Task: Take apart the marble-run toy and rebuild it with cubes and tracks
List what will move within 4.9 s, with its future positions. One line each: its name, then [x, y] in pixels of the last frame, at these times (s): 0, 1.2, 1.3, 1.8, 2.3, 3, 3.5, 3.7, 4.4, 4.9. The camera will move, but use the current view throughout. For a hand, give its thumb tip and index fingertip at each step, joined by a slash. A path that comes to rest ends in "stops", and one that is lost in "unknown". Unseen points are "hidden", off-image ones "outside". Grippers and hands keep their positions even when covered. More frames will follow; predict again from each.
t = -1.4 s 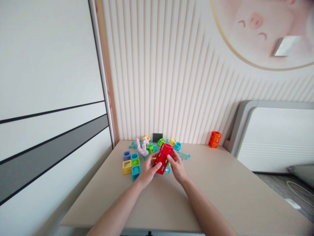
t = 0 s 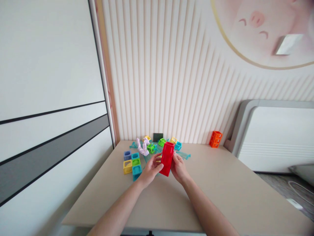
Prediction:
red cube block stack: [167, 159] [164, 155] [161, 153] [163, 157] [163, 156] [160, 161] [159, 164] [159, 164] [157, 161] [156, 155]
left hand: [163, 164]/[163, 154] [162, 162]/[159, 155] [161, 160]/[157, 155] [162, 165]/[160, 154] [159, 160]/[160, 154] [156, 157]/[159, 152] [157, 157]/[161, 155] [157, 158]/[159, 155] [154, 156]/[155, 152] [157, 158]/[152, 150]
right hand: [174, 151]/[168, 154] [169, 154]/[165, 149] [167, 156]/[165, 149] [167, 157]/[164, 149] [169, 156]/[166, 148] [164, 161]/[163, 152] [163, 160]/[161, 154] [163, 161]/[160, 154] [163, 161]/[162, 152] [157, 167]/[160, 152]

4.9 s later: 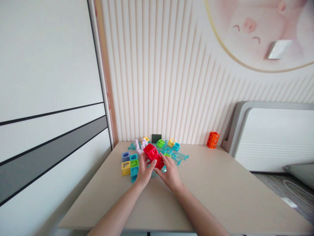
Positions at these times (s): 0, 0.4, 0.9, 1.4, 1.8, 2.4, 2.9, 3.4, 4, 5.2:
red cube block stack: [154, 156] [165, 149] [220, 147] [220, 145] [220, 146] [218, 146] stops
left hand: [155, 159]/[150, 151] [155, 160]/[153, 152] [167, 177]/[170, 180] [167, 178]/[170, 180] [167, 177]/[169, 180] [138, 154]/[140, 152] [150, 170]/[155, 165] [150, 169]/[154, 165] [150, 167]/[156, 161] [150, 168]/[152, 163]
right hand: [155, 168]/[158, 153] [163, 158]/[167, 150] [215, 150]/[221, 149] [215, 150]/[220, 149] [217, 153]/[229, 151] [162, 161]/[158, 158] [159, 167]/[157, 160] [160, 165]/[159, 164] [160, 175]/[156, 170] [171, 138]/[176, 136]

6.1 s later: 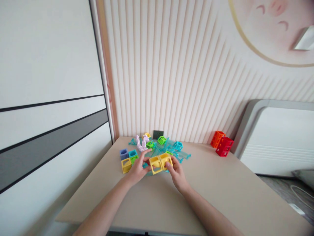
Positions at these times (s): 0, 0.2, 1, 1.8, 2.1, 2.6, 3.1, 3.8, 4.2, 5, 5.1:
yellow cube: [156, 165] [157, 162] [154, 165] [154, 166] [154, 167] [154, 170] [157, 170] [155, 173] [155, 173] [157, 166] [158, 165]
yellow cube: [166, 162] [167, 160] [166, 167] [166, 167] [165, 168] [165, 169] [168, 171] [166, 174] [166, 174] [167, 170] [168, 170]
yellow cube: [127, 165] [127, 165] [127, 165] [127, 165] [127, 165] [127, 165] [127, 165] [128, 167] [124, 172] [148, 150] [153, 151]
left hand: [154, 166]/[151, 151] [153, 162]/[152, 151] [162, 174]/[155, 160] [160, 174]/[155, 162] [160, 174]/[154, 162] [154, 171]/[156, 165] [142, 169]/[147, 158] [124, 168]/[134, 163] [117, 171]/[133, 161] [143, 150]/[147, 143] [147, 151]/[151, 144]
right hand: [167, 162]/[164, 156] [168, 159]/[165, 157] [162, 173]/[166, 162] [163, 173]/[164, 162] [163, 173]/[164, 162] [162, 176]/[161, 163] [161, 175]/[162, 162] [158, 181]/[159, 165] [158, 181]/[158, 166] [160, 174]/[161, 161] [160, 173]/[162, 160]

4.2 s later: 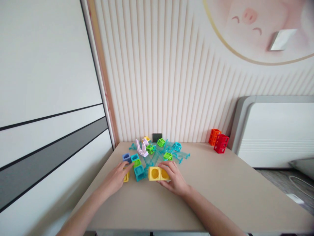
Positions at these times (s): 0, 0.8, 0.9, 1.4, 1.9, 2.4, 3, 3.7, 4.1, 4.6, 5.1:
yellow cube: [155, 174] [157, 167] [157, 166] [156, 168] [158, 167] [159, 168] [159, 169] [159, 169] [158, 170] [151, 169] [153, 170]
yellow cube: [165, 174] [166, 170] [167, 170] [166, 169] [168, 166] [170, 168] [169, 168] [169, 168] [168, 169] [160, 170] [162, 172]
yellow cube: [126, 176] [146, 152] [151, 152] [155, 159] [158, 158] [159, 157] [159, 158] [159, 158] [158, 158] [148, 152] [147, 147]
left hand: [119, 175]/[134, 164] [143, 153]/[146, 146] [147, 153]/[150, 146] [149, 160]/[156, 157] [156, 165]/[157, 151] [157, 162]/[158, 153] [158, 164]/[158, 156] [157, 163]/[158, 155] [159, 165]/[159, 158] [150, 159]/[154, 156] [154, 161]/[158, 160]
right hand: [158, 181]/[157, 167] [160, 174]/[160, 162] [160, 173]/[161, 161] [160, 173]/[160, 161] [162, 170]/[164, 157] [163, 168]/[166, 155] [163, 169]/[165, 155] [163, 169]/[163, 157] [165, 170]/[163, 158] [150, 138]/[148, 138] [147, 139]/[144, 139]

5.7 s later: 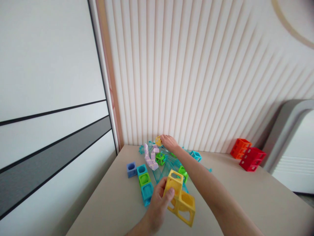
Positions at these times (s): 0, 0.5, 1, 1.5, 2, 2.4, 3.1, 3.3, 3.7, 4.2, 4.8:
yellow cube: [172, 201] [172, 199] [173, 201] [172, 200] [165, 189] [167, 193] [170, 197] [170, 196] [170, 195] [169, 197] [168, 198]
yellow cube: [186, 207] [186, 207] [186, 208] [185, 207] [177, 187] [181, 192] [183, 201] stops
yellow cube: [175, 183] [174, 182] [174, 183] [173, 182] [163, 172] [167, 176] [170, 179] [170, 178] [170, 177] [169, 178] [168, 180]
yellow cube: [158, 141] [163, 141] [166, 142] [166, 145] [180, 158] [193, 172] [187, 184] [186, 182] [186, 181] [185, 183] [184, 184]
left hand: [173, 187]/[176, 184] [173, 187]/[176, 183] [172, 187]/[176, 182] [171, 186]/[174, 179] [163, 175]/[164, 168] [169, 181]/[168, 174] [170, 183]/[172, 173] [172, 184]/[171, 176] [172, 184]/[170, 176] [175, 190]/[170, 175] [178, 194]/[168, 175]
right hand: [162, 141]/[160, 140] [165, 141]/[164, 137] [167, 145]/[164, 139] [166, 148]/[164, 146] [177, 160]/[179, 156] [192, 171]/[193, 169] [191, 185]/[184, 167] [191, 181]/[183, 164] [188, 183]/[181, 163] [187, 185]/[182, 165] [187, 190]/[182, 169]

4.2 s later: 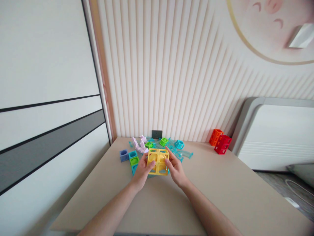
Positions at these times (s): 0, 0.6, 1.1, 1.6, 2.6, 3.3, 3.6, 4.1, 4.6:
left hand: [156, 161]/[154, 154] [158, 164]/[152, 154] [160, 164]/[153, 152] [159, 163]/[154, 152] [157, 163]/[154, 152] [161, 167]/[157, 151] stops

